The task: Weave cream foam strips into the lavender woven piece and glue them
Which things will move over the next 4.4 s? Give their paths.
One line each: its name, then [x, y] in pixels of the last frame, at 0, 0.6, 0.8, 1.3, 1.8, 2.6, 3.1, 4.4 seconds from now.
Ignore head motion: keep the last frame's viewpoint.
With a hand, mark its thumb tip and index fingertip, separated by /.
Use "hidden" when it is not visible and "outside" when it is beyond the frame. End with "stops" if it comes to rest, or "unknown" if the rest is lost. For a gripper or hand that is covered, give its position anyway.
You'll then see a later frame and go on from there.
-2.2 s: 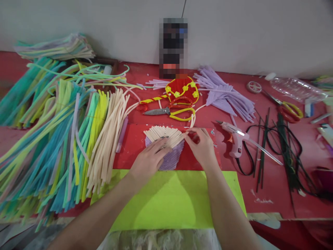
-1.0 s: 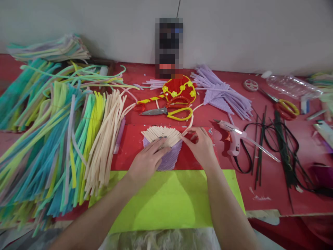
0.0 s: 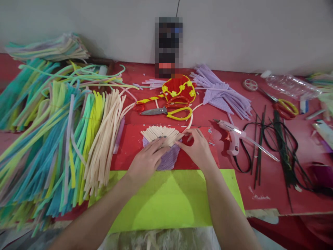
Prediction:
right hand: [176, 141]/[183, 136] [177, 141]/[184, 136] [177, 141]/[184, 135] [179, 138]/[185, 136] [179, 138]/[184, 135] [183, 136]/[184, 135] [185, 136]/[185, 135] [189, 134]/[187, 130]

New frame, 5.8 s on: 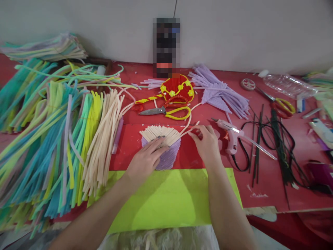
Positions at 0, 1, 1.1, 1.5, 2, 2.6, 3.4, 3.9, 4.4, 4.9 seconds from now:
right hand: [190, 131]/[192, 130] [190, 131]/[193, 130] [191, 131]/[192, 130] [183, 136]/[182, 135] [182, 135]/[182, 136] [181, 136]/[182, 136] [180, 137]/[182, 136] [180, 136]/[182, 136] [179, 136]/[182, 136] [179, 139]/[182, 136]

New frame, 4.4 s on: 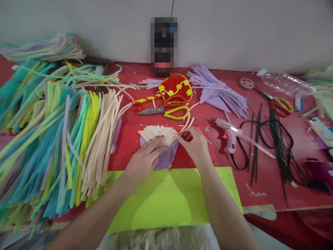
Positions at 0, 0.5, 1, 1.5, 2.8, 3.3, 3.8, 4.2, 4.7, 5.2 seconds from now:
left hand: [155, 154]/[167, 148] [155, 154]/[167, 148] [155, 154]/[166, 148] [155, 154]/[166, 148] [155, 154]/[167, 148] [155, 154]/[166, 148] [155, 154]/[167, 147] [154, 152]/[164, 144] [148, 148]/[154, 137] [149, 148]/[154, 135]
right hand: [177, 135]/[180, 135] [178, 139]/[181, 135] [179, 138]/[181, 136] [179, 138]/[180, 136] [179, 137]/[180, 135] [177, 138]/[180, 135] [177, 138]/[181, 135] [184, 144]/[179, 141] [176, 156]/[173, 152] [174, 158]/[171, 154]

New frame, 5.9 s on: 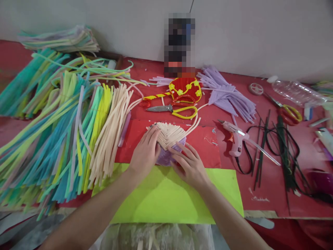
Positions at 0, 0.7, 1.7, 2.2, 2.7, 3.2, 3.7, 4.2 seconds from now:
lavender and cream woven piece: [167, 142] [167, 142] [167, 143] [167, 143] [167, 144] [172, 146] [176, 131] [169, 133]
left hand: [156, 144]/[161, 131] [153, 143]/[161, 129] [157, 139]/[153, 123] [157, 139]/[156, 125] [157, 138]/[155, 125] [172, 134]/[171, 134] [167, 132]/[164, 123] [160, 147]/[162, 140]
right hand: [173, 162]/[170, 160] [173, 163]/[169, 162] [194, 147]/[191, 144] [188, 123]/[184, 128] [176, 131]/[179, 129] [185, 125]/[186, 121] [204, 122]/[191, 125] [182, 127]/[184, 119]

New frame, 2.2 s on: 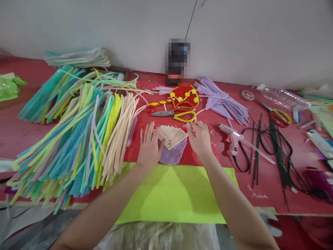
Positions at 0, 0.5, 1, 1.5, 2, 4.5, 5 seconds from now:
lavender and cream woven piece: [171, 144] [170, 144] [176, 143] [178, 131] [172, 134] [175, 144] [168, 138]
pink hot glue gun: [232, 136] [232, 136] [232, 136] [232, 136] [232, 136] [219, 121] [210, 124]
left hand: [162, 140]/[160, 128] [161, 139]/[160, 128] [175, 133]/[174, 134] [171, 132]/[168, 125] [165, 145]/[166, 140] [168, 127]/[169, 126] [160, 123]/[161, 121]
right hand: [189, 126]/[185, 130] [178, 133]/[181, 131] [186, 124]/[187, 122] [202, 124]/[191, 127] [183, 128]/[185, 122] [218, 126]/[220, 128] [211, 128]/[212, 130]

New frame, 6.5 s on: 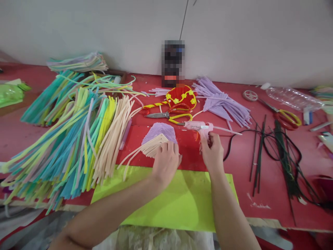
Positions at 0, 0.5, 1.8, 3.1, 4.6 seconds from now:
pink hot glue gun: [202, 128] [200, 129] [196, 132] [189, 134] [190, 135]
left hand: [178, 155]/[174, 151] [172, 158]/[171, 157] [165, 150]/[169, 143] [160, 144]/[165, 145] [162, 143]/[165, 145]
right hand: [202, 135]/[204, 135] [200, 135]/[203, 135] [189, 141]/[201, 135] [186, 143]/[194, 137] [189, 144]/[194, 139]

